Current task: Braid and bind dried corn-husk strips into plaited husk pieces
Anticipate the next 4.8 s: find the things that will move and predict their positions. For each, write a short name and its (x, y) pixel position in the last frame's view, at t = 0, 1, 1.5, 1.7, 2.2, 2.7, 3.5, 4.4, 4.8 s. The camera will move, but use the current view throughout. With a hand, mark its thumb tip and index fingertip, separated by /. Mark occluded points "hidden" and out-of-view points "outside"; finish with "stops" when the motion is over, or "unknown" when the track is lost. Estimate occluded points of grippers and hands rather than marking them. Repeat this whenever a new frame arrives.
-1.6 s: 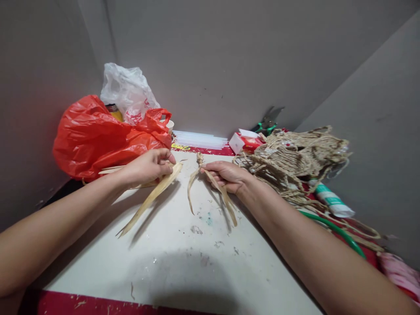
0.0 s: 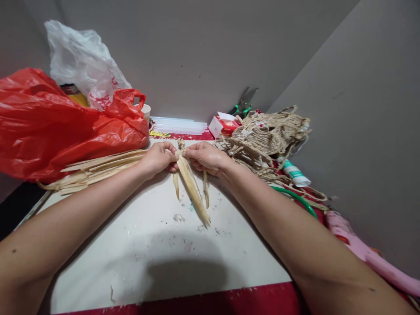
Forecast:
wide dried corn-husk strip: (192, 188) (151, 166) (127, 153) stops
thin corn-husk sliver: hidden hidden hidden hidden hidden hidden (149, 215) (148, 207) (143, 209)

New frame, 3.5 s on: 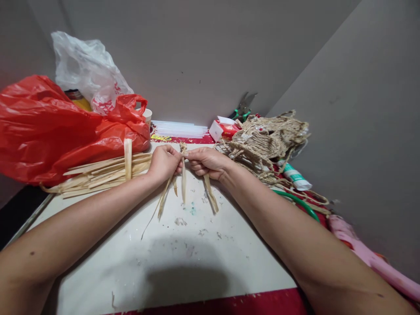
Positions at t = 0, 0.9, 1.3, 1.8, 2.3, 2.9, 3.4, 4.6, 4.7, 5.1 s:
corn-husk braid with loose ends: (184, 156) (184, 156) (184, 156) (185, 157) (184, 158) (183, 157) (183, 160) (183, 157) (183, 157) (196, 175)
thin corn-husk sliver: (151, 219) (149, 210) (145, 212) (138, 209) (139, 211) (137, 210) (136, 210) hidden hidden hidden
left hand: (182, 157)/(179, 157) (185, 161)/(189, 158) (186, 159)/(186, 159) (186, 160)/(178, 160) (186, 161)/(185, 165) (185, 161)/(177, 163) (188, 161)/(186, 164) unknown
right hand: (181, 157)/(194, 159) (186, 159)/(193, 159) (187, 159)/(192, 160) (185, 162)/(193, 165) (188, 164)/(190, 168) (184, 168)/(185, 175) (190, 146)/(199, 159) (181, 163)/(194, 163) (181, 164)/(193, 164) (184, 158)/(193, 159)

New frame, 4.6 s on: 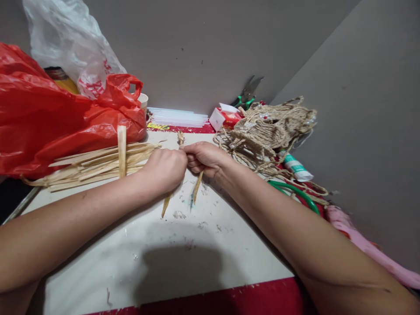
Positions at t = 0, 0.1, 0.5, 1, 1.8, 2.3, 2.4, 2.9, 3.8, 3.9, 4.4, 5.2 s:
corn-husk braid with loose ends: (182, 146) (181, 146) (196, 166) (183, 150) (184, 152) (181, 148) (182, 150) (180, 147) (179, 146) (179, 145) (196, 169) (181, 153)
thin corn-husk sliver: hidden hidden hidden hidden hidden (131, 202) (129, 203) (123, 207) hidden hidden hidden hidden
right hand: (179, 153)/(194, 153) (179, 154)/(192, 154) (183, 147)/(192, 148) (182, 153)/(189, 156) (189, 159)/(195, 163) (180, 168)/(182, 175) (175, 183)/(185, 190) (174, 145)/(188, 158) (177, 152)/(190, 157) (175, 155)/(193, 157) (179, 149)/(191, 154) (181, 161)/(184, 167)

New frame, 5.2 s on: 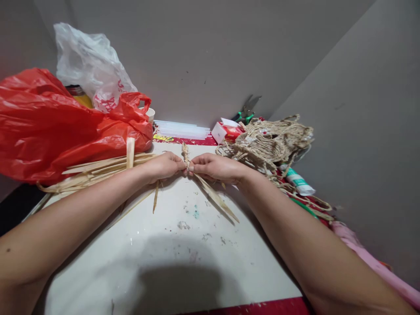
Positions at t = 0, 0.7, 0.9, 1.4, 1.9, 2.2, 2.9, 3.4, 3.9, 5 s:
corn-husk braid with loose ends: (186, 164) (186, 164) (186, 164) (182, 161) (185, 163) (183, 164) (186, 168) (190, 166) (188, 170) (186, 176)
left hand: (189, 167)/(188, 175) (190, 167)/(185, 174) (187, 169)/(184, 175) (188, 168)/(178, 171) (190, 168)/(181, 170) (190, 169)/(180, 174) (181, 172)/(177, 180) (191, 161)/(181, 177) (185, 168)/(187, 176) (185, 174)/(177, 175)
right hand: (186, 171)/(188, 177) (192, 170)/(197, 177) (188, 172)/(191, 181) (183, 175)/(183, 176) (190, 160)/(194, 171) (174, 160)/(183, 177) (181, 169)/(186, 174) (185, 168)/(194, 170) (187, 173)/(190, 177) (185, 190)/(193, 200)

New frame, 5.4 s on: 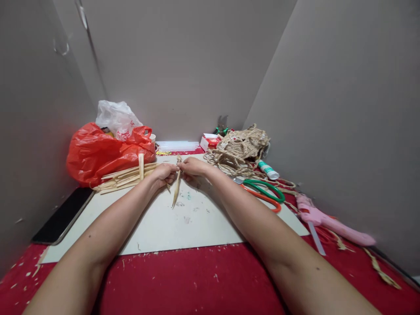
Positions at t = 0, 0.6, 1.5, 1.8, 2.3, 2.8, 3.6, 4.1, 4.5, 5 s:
wide dried corn-husk strip: (141, 167) (141, 167) (141, 167) (141, 176) (149, 169) (161, 186) (174, 190) (177, 187) (176, 185) (100, 105)
thin corn-husk sliver: hidden hidden hidden hidden (151, 203) (173, 232) stops
left hand: (181, 170)/(176, 170) (181, 169)/(176, 169) (181, 172)/(177, 173) (162, 166)/(161, 173) (156, 161)/(151, 163) (175, 172)/(172, 171) (179, 171)/(175, 172) (178, 171)/(175, 172) (181, 165)/(177, 167) (110, 82)/(100, 93)

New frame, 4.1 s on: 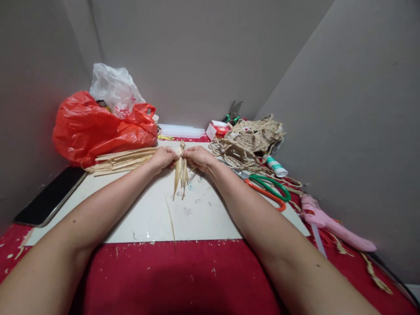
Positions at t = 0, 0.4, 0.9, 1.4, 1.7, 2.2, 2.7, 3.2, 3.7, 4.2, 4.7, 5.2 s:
wide dried corn-husk strip: (177, 176) (177, 174) (89, 60) (119, 154) stops
thin corn-husk sliver: (171, 223) (171, 223) (171, 223) (174, 241) hidden hidden hidden hidden hidden hidden hidden hidden
left hand: (180, 159)/(177, 160) (185, 153)/(180, 155) (102, 13)/(87, 32) (177, 197)/(163, 199) (146, 183)/(144, 186) (183, 150)/(182, 153) (180, 155)/(179, 153) (182, 155)/(186, 155) (183, 157)/(183, 158) (183, 157)/(180, 157) (182, 155)/(178, 155) (181, 156)/(177, 157)

